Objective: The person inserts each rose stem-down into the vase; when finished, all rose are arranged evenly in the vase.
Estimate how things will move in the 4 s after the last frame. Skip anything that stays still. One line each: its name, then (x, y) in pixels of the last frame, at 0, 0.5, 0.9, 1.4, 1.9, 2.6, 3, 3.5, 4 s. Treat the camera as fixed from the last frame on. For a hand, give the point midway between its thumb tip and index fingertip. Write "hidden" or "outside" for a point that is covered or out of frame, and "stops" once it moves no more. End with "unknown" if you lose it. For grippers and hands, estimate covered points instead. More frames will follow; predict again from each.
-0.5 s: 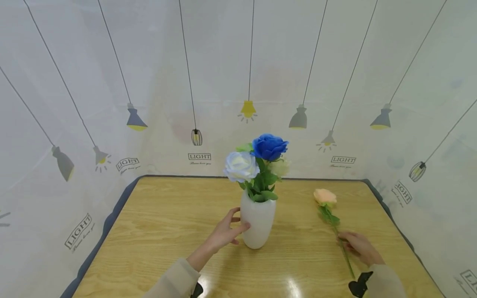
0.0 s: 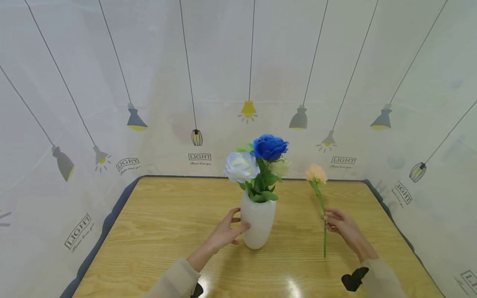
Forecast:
peach rose: (316, 175) (313, 136) (341, 111) (300, 100) (253, 135) (262, 147) (269, 156) (264, 165) hidden
right hand: (321, 209) (311, 190) (309, 173) (279, 171) (265, 190) (263, 177) (265, 183) (263, 189) unknown

